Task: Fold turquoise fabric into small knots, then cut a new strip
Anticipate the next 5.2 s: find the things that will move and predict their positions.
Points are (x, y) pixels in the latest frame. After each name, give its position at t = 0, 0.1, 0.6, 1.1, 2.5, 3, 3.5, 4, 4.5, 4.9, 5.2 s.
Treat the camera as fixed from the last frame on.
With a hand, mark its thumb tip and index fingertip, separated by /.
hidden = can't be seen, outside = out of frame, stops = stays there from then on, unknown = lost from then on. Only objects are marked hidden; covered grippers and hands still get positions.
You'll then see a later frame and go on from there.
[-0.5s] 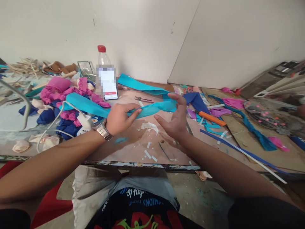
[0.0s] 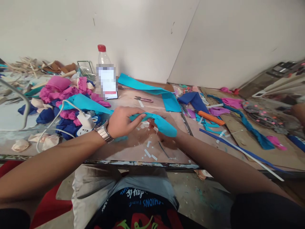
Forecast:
turquoise fabric strip: (143, 117) (143, 118) (143, 122) (143, 130) (142, 132) (141, 130) (140, 130) (141, 130) (141, 132) (140, 134) (140, 136)
left hand: (146, 116)/(146, 117) (145, 116)/(145, 118) (139, 117)/(135, 122) (145, 124)/(145, 127) (145, 126)/(144, 126) (148, 123)/(144, 124) (149, 122)/(145, 124) (149, 123)/(145, 126) (148, 124)/(145, 127) (147, 128)/(142, 132) (147, 128)/(141, 132)
right hand: (147, 119)/(148, 122) (147, 120)/(147, 119) (149, 121)/(149, 112) (152, 117)/(151, 115) (158, 109)/(156, 119) (158, 110)/(155, 117) (159, 112)/(155, 122) (161, 109)/(155, 116) (160, 111)/(154, 108) (160, 109)/(155, 113) (156, 115)/(153, 114)

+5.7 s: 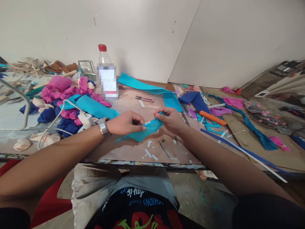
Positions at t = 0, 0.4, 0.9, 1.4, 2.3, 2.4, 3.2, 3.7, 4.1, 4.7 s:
left hand: (147, 129)/(141, 132) (152, 130)/(149, 131) (151, 129)/(149, 129) (150, 128)/(148, 131) (151, 122)/(147, 125) (151, 122)/(148, 123) (153, 116)/(147, 121) (151, 117)/(146, 123) (150, 119)/(146, 123) (146, 128)/(146, 129)
right hand: (155, 115)/(154, 114) (150, 120)/(152, 118) (150, 120)/(150, 119) (150, 121)/(150, 119) (156, 117)/(152, 119) (154, 118)/(153, 121) (153, 124)/(150, 123) (154, 122)/(151, 121) (155, 116)/(151, 112) (149, 123)/(149, 123)

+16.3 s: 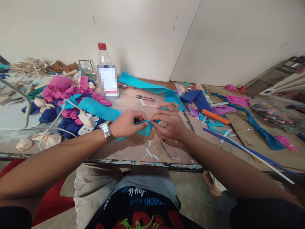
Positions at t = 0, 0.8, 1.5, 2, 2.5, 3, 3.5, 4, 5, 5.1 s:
turquoise fabric strip: (144, 131) (144, 129) (142, 132) (141, 134) (143, 137) (143, 137) (143, 139) (146, 137) (140, 136) (140, 137)
left hand: (149, 124)/(147, 124) (140, 126)/(144, 128) (141, 125)/(145, 129) (146, 126)/(143, 130) (146, 129)/(141, 134) (145, 134)/(136, 136) (144, 133)/(143, 137) (144, 136)/(145, 140) (143, 128)/(139, 132) (142, 128)/(139, 132)
right hand: (152, 121)/(151, 122) (152, 121)/(150, 124) (153, 121)/(150, 124) (151, 123)/(149, 123) (151, 126)/(152, 128) (150, 128)/(150, 129) (148, 129)/(148, 129) (151, 130)/(150, 128) (148, 125)/(148, 125) (148, 125)/(147, 126)

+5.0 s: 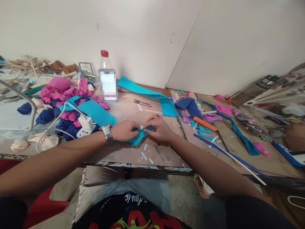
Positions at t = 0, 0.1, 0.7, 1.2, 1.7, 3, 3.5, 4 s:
left hand: (139, 132)/(136, 136) (139, 132)/(136, 136) (138, 132)/(139, 135) (142, 125)/(138, 131) (142, 127)/(141, 131) (144, 129)/(139, 132) (144, 128)/(139, 133) (143, 130)/(142, 133)

